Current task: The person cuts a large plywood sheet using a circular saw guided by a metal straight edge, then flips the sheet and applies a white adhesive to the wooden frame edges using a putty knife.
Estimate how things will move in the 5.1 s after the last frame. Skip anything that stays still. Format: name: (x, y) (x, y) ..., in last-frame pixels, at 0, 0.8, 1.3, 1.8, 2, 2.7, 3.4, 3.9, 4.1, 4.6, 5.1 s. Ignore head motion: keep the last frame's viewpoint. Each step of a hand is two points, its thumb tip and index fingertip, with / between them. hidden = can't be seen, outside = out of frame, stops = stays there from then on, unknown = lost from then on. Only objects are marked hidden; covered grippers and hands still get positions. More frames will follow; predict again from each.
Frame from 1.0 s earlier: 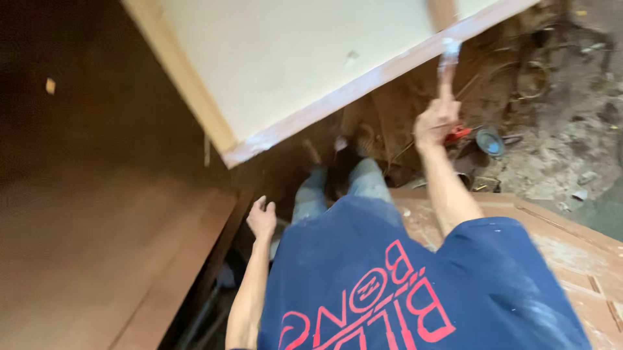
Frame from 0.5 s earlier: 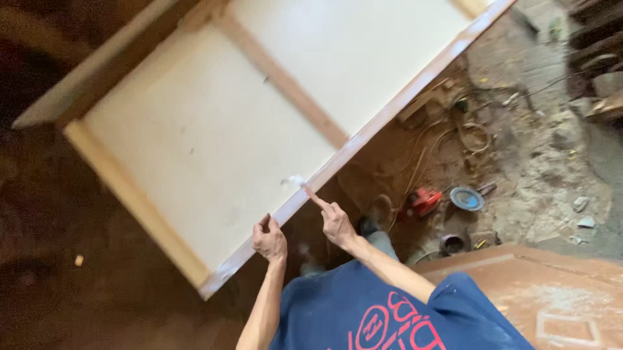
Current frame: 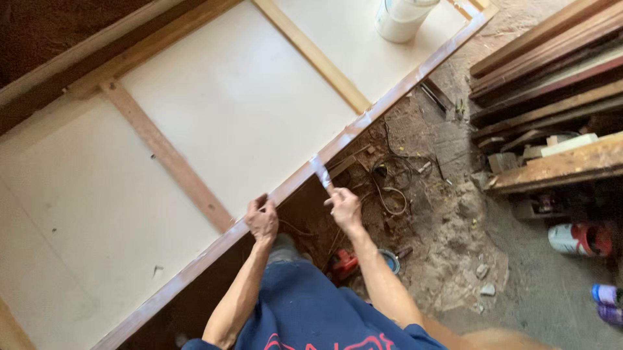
putty knife with wooden handle: (325, 180) outside outside (311, 38) (301, 25) (359, 91) (342, 74) (330, 61) (381, 21) outside (324, 32)
left hand: (268, 200)/(264, 196) (331, 117)/(315, 107) (329, 103)/(312, 96) (308, 90)/(295, 84) (306, 91)/(294, 84) (305, 90)/(294, 84) (307, 92)/(296, 87) (305, 94)/(293, 87) (303, 97)/(290, 89) (321, 96)/(314, 91) (278, 122)/(272, 120)
right hand: (335, 192)/(331, 191) outside outside (331, 39)/(325, 36) (319, 25)/(312, 21) (370, 75)/(363, 81) outside/(280, 2) (350, 53)/(341, 51) (403, 18)/(396, 17) outside (344, 30)/(338, 34)

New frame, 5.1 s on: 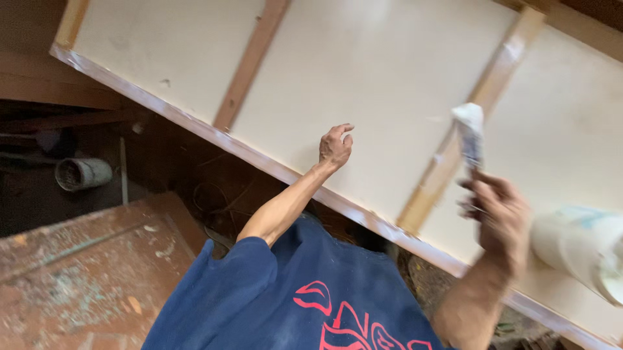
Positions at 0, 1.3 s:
putty knife with wooden handle: (473, 156) (249, 104)
left hand: (347, 135)/(349, 126) (228, 82)/(223, 60)
right hand: (483, 185)/(478, 177) (275, 113)/(263, 105)

